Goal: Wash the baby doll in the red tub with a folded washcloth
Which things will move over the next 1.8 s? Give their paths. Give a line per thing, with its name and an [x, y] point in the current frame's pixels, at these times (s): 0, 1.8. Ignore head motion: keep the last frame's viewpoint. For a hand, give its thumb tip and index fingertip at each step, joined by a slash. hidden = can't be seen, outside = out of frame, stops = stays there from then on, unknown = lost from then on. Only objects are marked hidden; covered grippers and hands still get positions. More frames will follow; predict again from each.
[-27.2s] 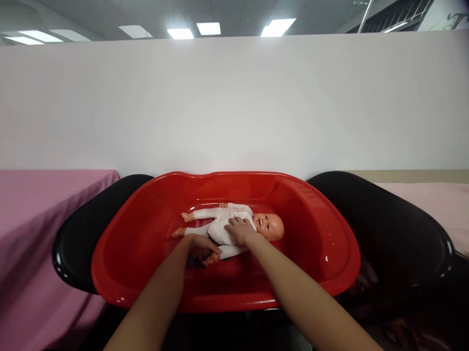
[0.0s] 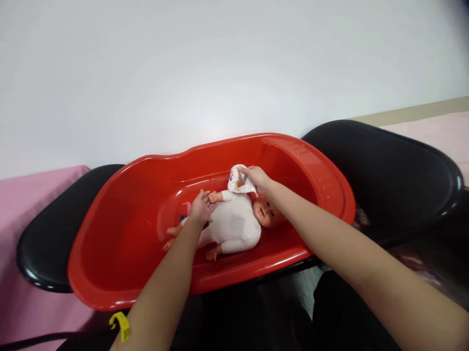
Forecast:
white washcloth: [239, 179] [215, 205]
right hand: [234, 173]/[239, 175] [226, 204]/[224, 195]

